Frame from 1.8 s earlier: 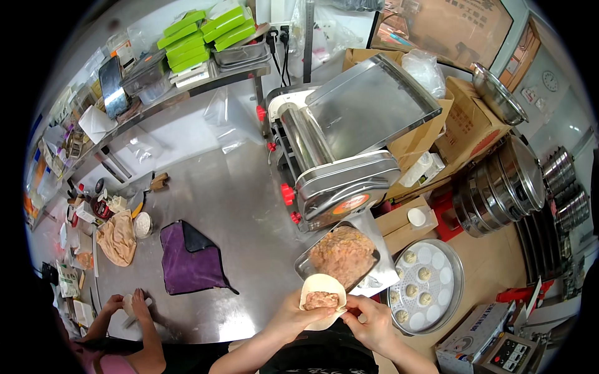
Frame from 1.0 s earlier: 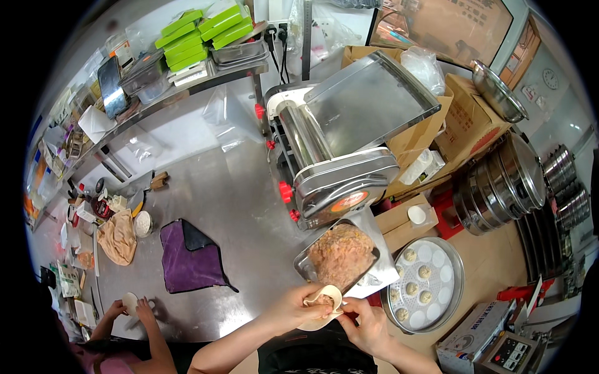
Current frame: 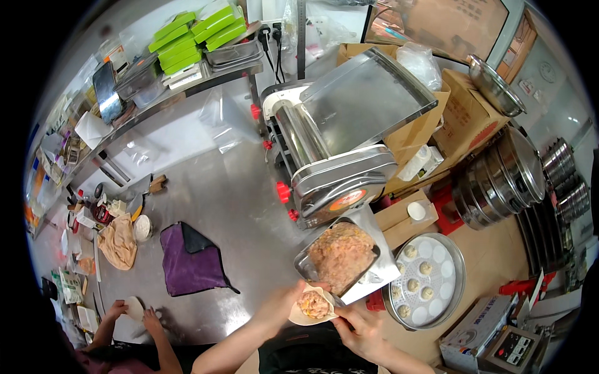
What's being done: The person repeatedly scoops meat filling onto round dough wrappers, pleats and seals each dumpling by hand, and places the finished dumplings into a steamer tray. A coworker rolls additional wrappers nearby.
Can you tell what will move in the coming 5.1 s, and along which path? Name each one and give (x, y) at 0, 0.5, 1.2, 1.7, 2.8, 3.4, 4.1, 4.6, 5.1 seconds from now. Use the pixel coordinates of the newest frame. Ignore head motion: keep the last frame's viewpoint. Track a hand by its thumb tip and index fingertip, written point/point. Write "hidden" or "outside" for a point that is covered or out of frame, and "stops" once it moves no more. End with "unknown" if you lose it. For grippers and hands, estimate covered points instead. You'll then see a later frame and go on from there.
pleated meat dumpling: (314, 306) (316, 302) (320, 305) (325, 302) (327, 305) (328, 296) (325, 297) (328, 298) (333, 297)
left hand: (310, 287)/(323, 282) (322, 304)/(328, 286) (328, 308)/(338, 291) (325, 299)/(329, 277) (331, 301)/(336, 287) (330, 295)/(333, 277) (327, 299)/(335, 283) (328, 302)/(336, 281) (334, 302)/(338, 278)

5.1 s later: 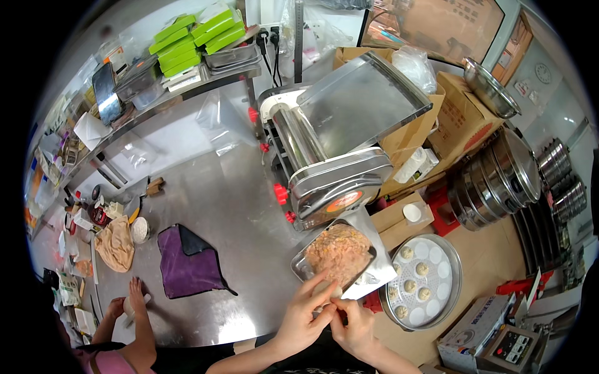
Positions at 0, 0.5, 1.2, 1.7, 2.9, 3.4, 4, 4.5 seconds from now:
pleated meat dumpling: (330, 297) (326, 299) (322, 317) (350, 305) (296, 355) (279, 308) stops
left hand: (331, 302)/(335, 278) (306, 285)/(328, 280) (348, 286)/(350, 301) (324, 284)/(360, 283) (282, 332)/(309, 342) (257, 315)/(262, 293) (266, 318)/(266, 296) (262, 317)/(266, 295)
right hand: (330, 306)/(335, 302) (334, 305)/(339, 299) (342, 327)/(333, 320) (363, 313)/(363, 300) (296, 356)/(290, 347) (282, 322)/(295, 298) (290, 312)/(290, 292) (280, 316)/(279, 304)

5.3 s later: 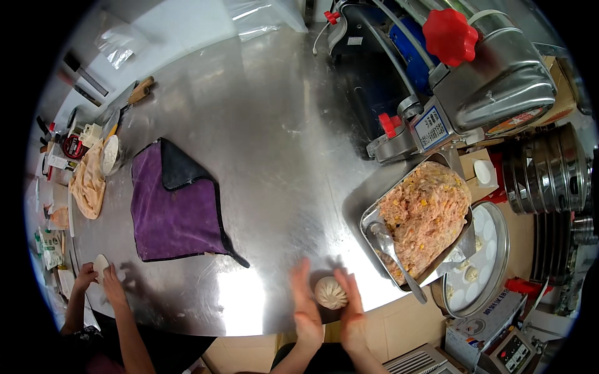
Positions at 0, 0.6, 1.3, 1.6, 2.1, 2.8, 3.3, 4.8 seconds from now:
pleated meat dumpling: (330, 293) (331, 290) (334, 285) (334, 285) (334, 285) (334, 285) (334, 284) (460, 301)
left hand: (296, 317)/(297, 267) (303, 308)/(312, 261) (283, 303)/(273, 271) (284, 300)/(275, 274) (284, 300)/(274, 276) (336, 300)/(327, 293) (339, 300)/(335, 294) (454, 292)/(448, 291)
right hand: (362, 312)/(351, 271) (359, 311)/(345, 269) (394, 295)/(399, 289) (414, 251)/(420, 244) (412, 240)/(415, 237) (344, 297)/(344, 288) (356, 302)/(350, 288) (462, 305)/(455, 300)

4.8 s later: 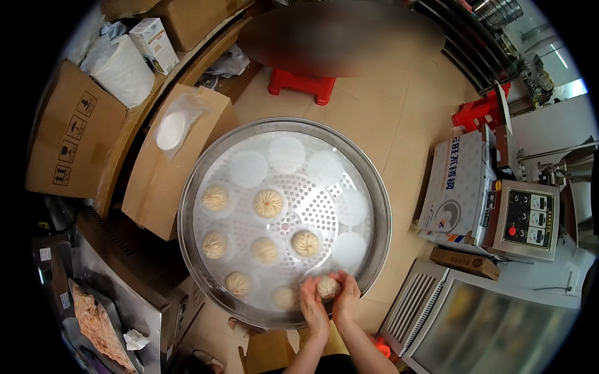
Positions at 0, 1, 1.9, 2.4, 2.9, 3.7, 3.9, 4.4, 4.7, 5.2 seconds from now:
pleated meat dumpling: (328, 287) (314, 300) stops
round dough wrapper: hidden hidden hidden (104, 363) (107, 362) hidden hidden outside (138, 369) (140, 367)
metal spoon: (107, 371) (107, 371) (107, 371) (107, 371) (107, 371) (107, 371) (139, 367) (124, 360) (95, 328) (111, 341)
left hand: (301, 287)/(310, 276) outside (98, 344)/(102, 346) unknown
right hand: (351, 275)/(339, 271) outside outside (98, 354)/(96, 348) (102, 357)/(100, 353) outside (165, 373)/(157, 366) (143, 368)/(127, 351) (116, 336)/(102, 316) (145, 359)/(126, 338)

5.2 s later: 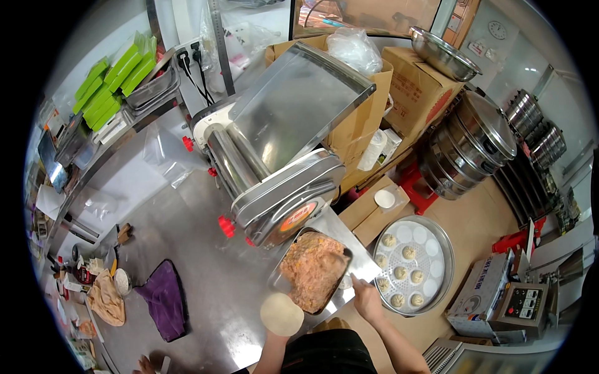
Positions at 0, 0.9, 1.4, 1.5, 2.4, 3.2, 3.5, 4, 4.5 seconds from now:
round dough wrapper: (282, 314) (281, 315) (279, 311) (277, 308) (302, 287) (295, 291) (284, 293) (284, 293) (276, 292)
metal spoon: (348, 271) (340, 280) (328, 290) (330, 285) (321, 283) (311, 294) (307, 298) (297, 300) (345, 280)
left hand: (269, 305)/(280, 296) (272, 304)/(281, 298) (267, 301)/(278, 293) (266, 297)/(277, 289) (293, 270)/(307, 263) (283, 274)/(299, 270) (284, 277)/(292, 275) (278, 275)/(285, 275) (266, 278)/(279, 270)
right hand: (357, 290)/(351, 275) (345, 299)/(343, 286) (338, 301)/(331, 293) (338, 301)/(332, 294) (334, 314)/(330, 299) (337, 330)/(327, 308) (334, 334)/(321, 315) (325, 333)/(314, 313) (348, 298)/(347, 284)

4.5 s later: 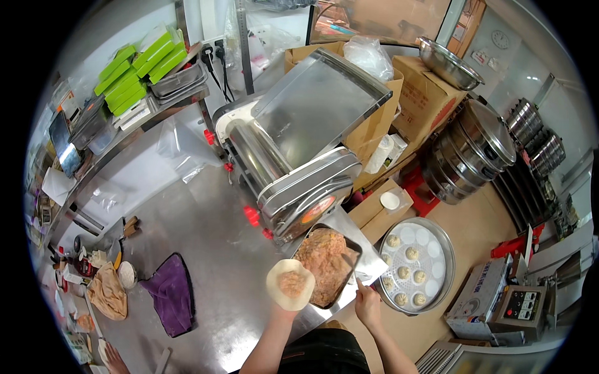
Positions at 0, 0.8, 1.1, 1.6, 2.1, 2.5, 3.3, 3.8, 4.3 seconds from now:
round dough wrapper: (290, 285) (317, 280) (313, 278) (308, 281) (311, 284) (307, 282) (305, 284) (282, 288) (274, 294)
metal spoon: (355, 275) (334, 277) (326, 286) (330, 281) (322, 294) (318, 288) (325, 286) (347, 281) (336, 284)
left hand: (280, 271)/(294, 263) (308, 265)/(319, 260) (301, 262)/(316, 258) (294, 267)/(312, 260) (300, 264)/(320, 265) (295, 268)/(310, 260) (296, 270)/(313, 263) (272, 273)/(288, 264) (262, 281)/(276, 271)
right hand: (357, 293)/(356, 279) (347, 308)/(345, 291) (346, 319)/(340, 300) (339, 321)/(337, 301) (357, 316)/(341, 300) (336, 323)/(332, 304) (343, 319)/(338, 300) (357, 301)/(352, 285) (351, 312)/(346, 294)

